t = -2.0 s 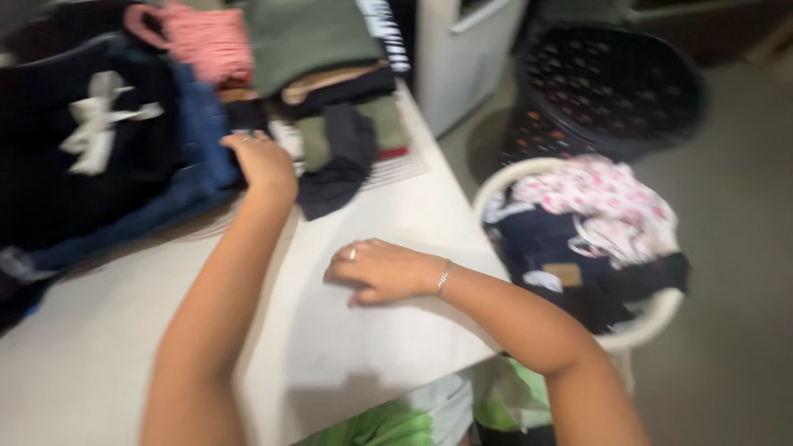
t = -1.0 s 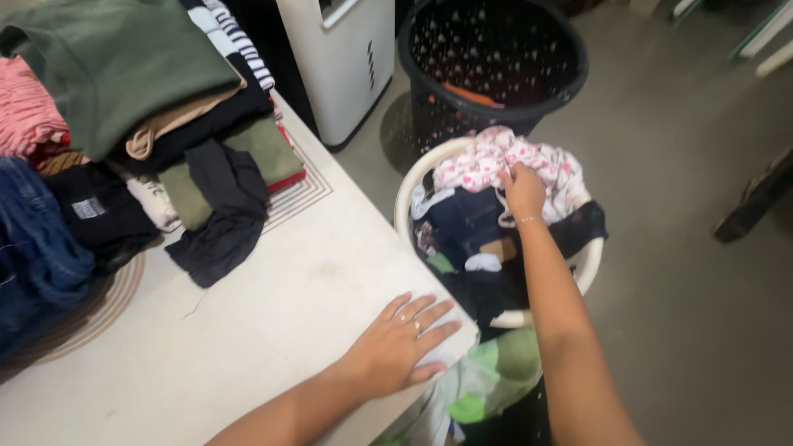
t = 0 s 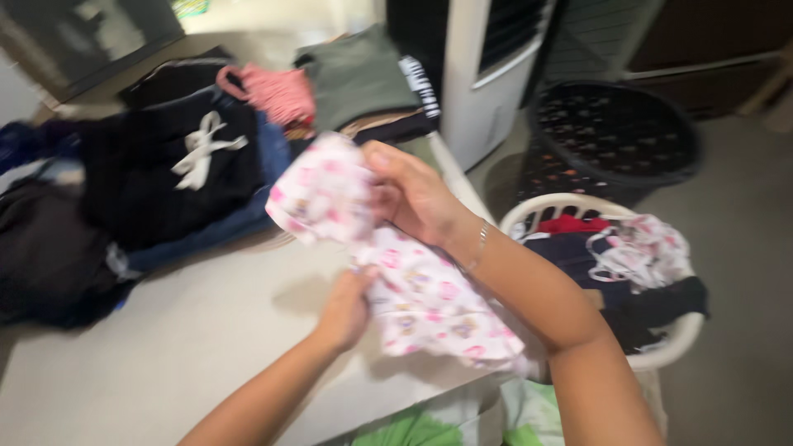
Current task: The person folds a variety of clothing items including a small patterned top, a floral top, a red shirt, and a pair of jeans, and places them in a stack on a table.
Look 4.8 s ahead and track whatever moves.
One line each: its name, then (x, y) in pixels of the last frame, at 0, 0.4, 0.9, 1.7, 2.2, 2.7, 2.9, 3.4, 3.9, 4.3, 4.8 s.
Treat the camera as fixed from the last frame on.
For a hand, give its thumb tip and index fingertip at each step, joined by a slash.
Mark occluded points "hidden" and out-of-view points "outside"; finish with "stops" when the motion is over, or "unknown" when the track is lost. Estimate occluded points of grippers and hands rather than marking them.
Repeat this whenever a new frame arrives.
small white hooded top with pink hearts and bears: (396, 273) (274, 369) (284, 375) (258, 371) (332, 360) (285, 376) (348, 307) (346, 291) (353, 325) (355, 335) (342, 348)
left hand: (375, 272)/(390, 268) (198, 372)/(208, 371) (308, 320)/(304, 303) (225, 310)/(232, 288) (259, 323)/(267, 300) (171, 406)/(165, 381) (64, 340)/(41, 341) (282, 381)/(294, 340) outside/(288, 412) (326, 327)/(301, 307) (293, 328)/(288, 308)
right hand: (390, 156)/(390, 172) (352, 299)/(349, 290) (416, 333)/(399, 314) (323, 331)/(327, 303) (414, 290)/(406, 282) (414, 267)/(408, 252) (402, 202)/(387, 183) (391, 359)/(385, 345) (471, 346)/(467, 339) (426, 329)/(414, 290) (423, 368)/(385, 300)

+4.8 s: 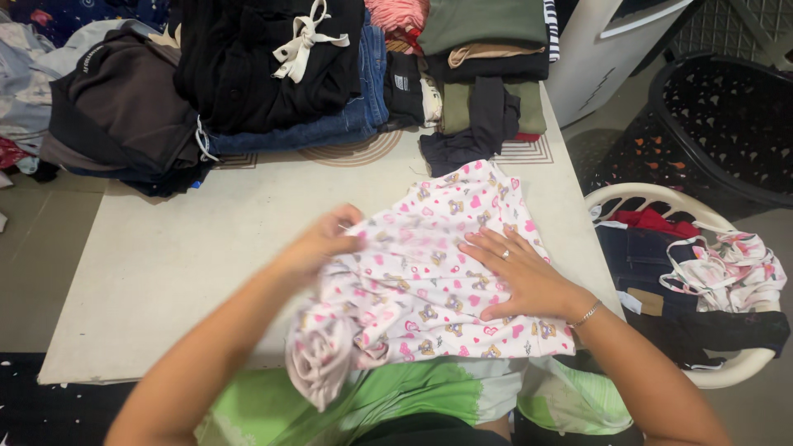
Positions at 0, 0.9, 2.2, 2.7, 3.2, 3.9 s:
small white hooded top with pink hearts and bears: (421, 279) (386, 112) (359, 263) (352, 260) (373, 252) (368, 243)
left hand: (366, 246)/(363, 227) (256, 108)/(244, 90) (320, 186)/(318, 174) (277, 173)/(266, 160) (342, 222)/(347, 184) (281, 188)/(270, 188)
right hand: (483, 321)/(462, 246) (519, 98)/(533, 81) (393, 262)/(375, 215) (405, 243)/(397, 215) (430, 191)/(428, 173) (451, 188)/(442, 174)

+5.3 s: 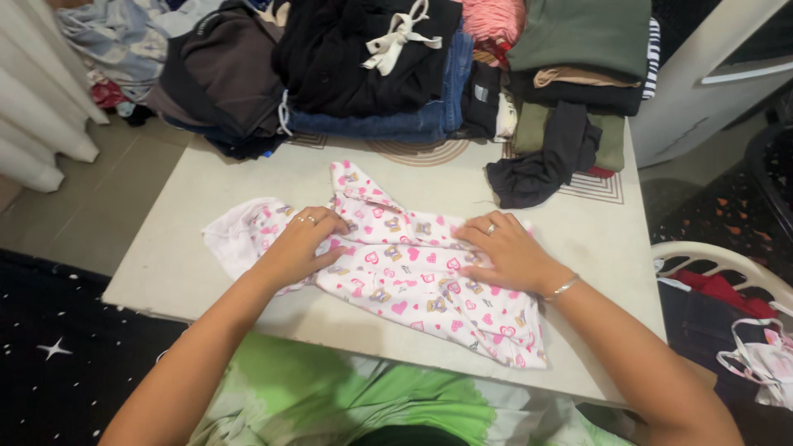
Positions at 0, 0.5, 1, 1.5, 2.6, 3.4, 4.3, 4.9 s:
small white hooded top with pink hearts and bears: (409, 270) (385, 273) (399, 263) (393, 266) (399, 267) (404, 276) (407, 287) (402, 262)
left hand: (345, 255)/(344, 233) (346, 229)/(326, 211) (350, 221)/(345, 218) (354, 226)/(342, 230) (381, 320)/(377, 286) (373, 362)/(398, 321) (309, 357)/(299, 346) (331, 248)/(325, 245)
right hand: (460, 275)/(456, 237) (352, 206)/(353, 185) (460, 238)/(465, 187) (458, 250)/(450, 247) (470, 314)/(477, 280) (473, 440)/(451, 404) (523, 381)/(522, 366) (514, 277)/(518, 269)

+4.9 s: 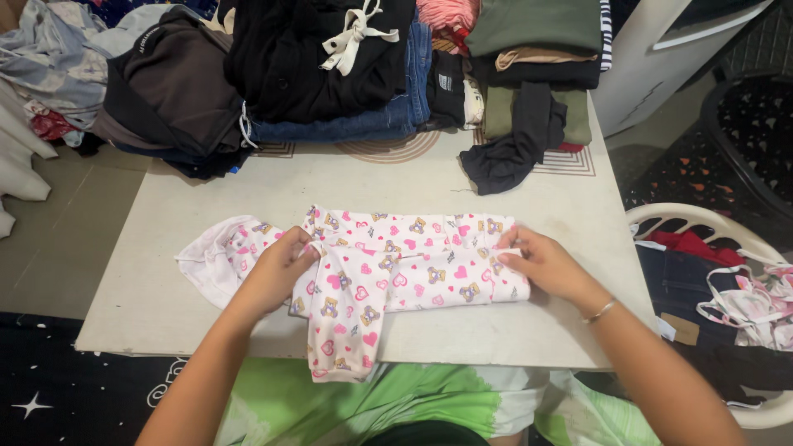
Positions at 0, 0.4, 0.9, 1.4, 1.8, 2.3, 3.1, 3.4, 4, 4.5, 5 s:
small white hooded top with pink hearts and bears: (390, 260) (383, 266) (380, 261) (362, 261) (367, 270) (375, 268) (388, 254) (376, 264) (339, 265) (326, 269) (325, 264)
left hand: (316, 256)/(309, 254) (321, 259)/(314, 247) (320, 285)/(323, 260) (328, 285)/(326, 274) (326, 288)/(330, 256) (330, 275)/(337, 268) (417, 328)/(421, 269) (515, 319)/(496, 296) (420, 301)/(430, 292) (387, 312)/(378, 322) (402, 302)/(371, 294)
right hand: (504, 260)/(506, 251) (503, 264)/(513, 243) (379, 370)/(353, 358) (448, 265)/(425, 268) (451, 262)/(436, 255) (452, 276)/(441, 245) (487, 250)/(492, 216) (488, 247)/(493, 226) (421, 216)/(407, 201) (391, 264)/(377, 237) (379, 246)/(382, 225)

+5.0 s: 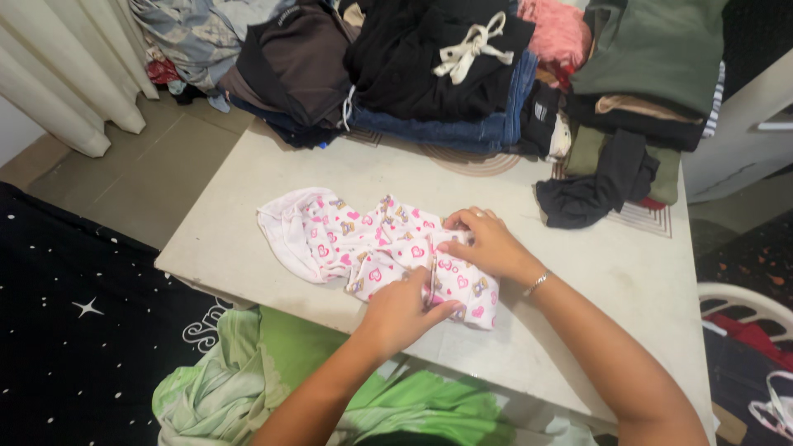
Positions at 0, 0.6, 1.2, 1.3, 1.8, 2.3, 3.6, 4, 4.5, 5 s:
small white hooded top with pink hearts and bears: (390, 251) (388, 251) (382, 248) (376, 253) (373, 249) (372, 250) (383, 257) (386, 266) (378, 261) (403, 263)
left hand: (456, 306)/(427, 291) (421, 294)/(411, 292) (391, 286)/(386, 261) (344, 255)/(316, 227) (304, 186)/(289, 189) (303, 201)/(289, 195) (309, 207)/(336, 214) (297, 217)/(287, 186) (317, 238)/(311, 229) (380, 215)/(391, 207)
right hand: (443, 249)/(449, 230) (452, 214)/(459, 212) (416, 229)/(424, 201) (409, 259)/(415, 204) (411, 264)/(421, 234) (412, 262)/(417, 224) (350, 177)/(344, 189) (383, 231)/(374, 218) (393, 277)/(391, 254) (405, 274)/(405, 260)

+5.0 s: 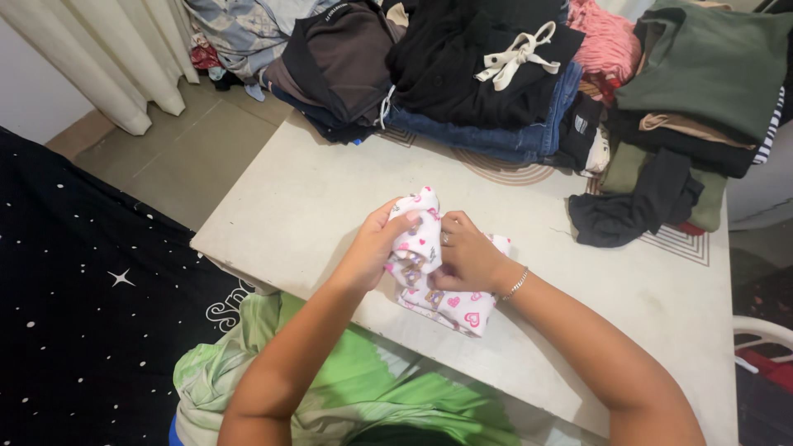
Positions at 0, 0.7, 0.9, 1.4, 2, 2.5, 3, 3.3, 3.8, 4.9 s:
small white hooded top with pink hearts and bears: (431, 266) (442, 270) (447, 279) (453, 286) (458, 291) (460, 272) (464, 265) (470, 271) (468, 270) (453, 278)
left hand: (412, 216)/(423, 209) (419, 251)/(441, 265) (429, 277)/(442, 285) (445, 288)/(443, 282) (456, 316)/(462, 303) (457, 294)/(468, 281) (467, 273)/(471, 261) (479, 277)/(478, 271) (472, 246)/(487, 222) (407, 313)/(430, 292)
right hand: (432, 277)/(433, 263) (454, 271)/(455, 271) (462, 282)/(458, 275) (422, 296)/(429, 279) (437, 280)/(449, 266) (478, 305)/(467, 304) (503, 282)/(507, 273) (493, 299)/(491, 292) (460, 324)/(459, 305) (500, 316)/(487, 292)

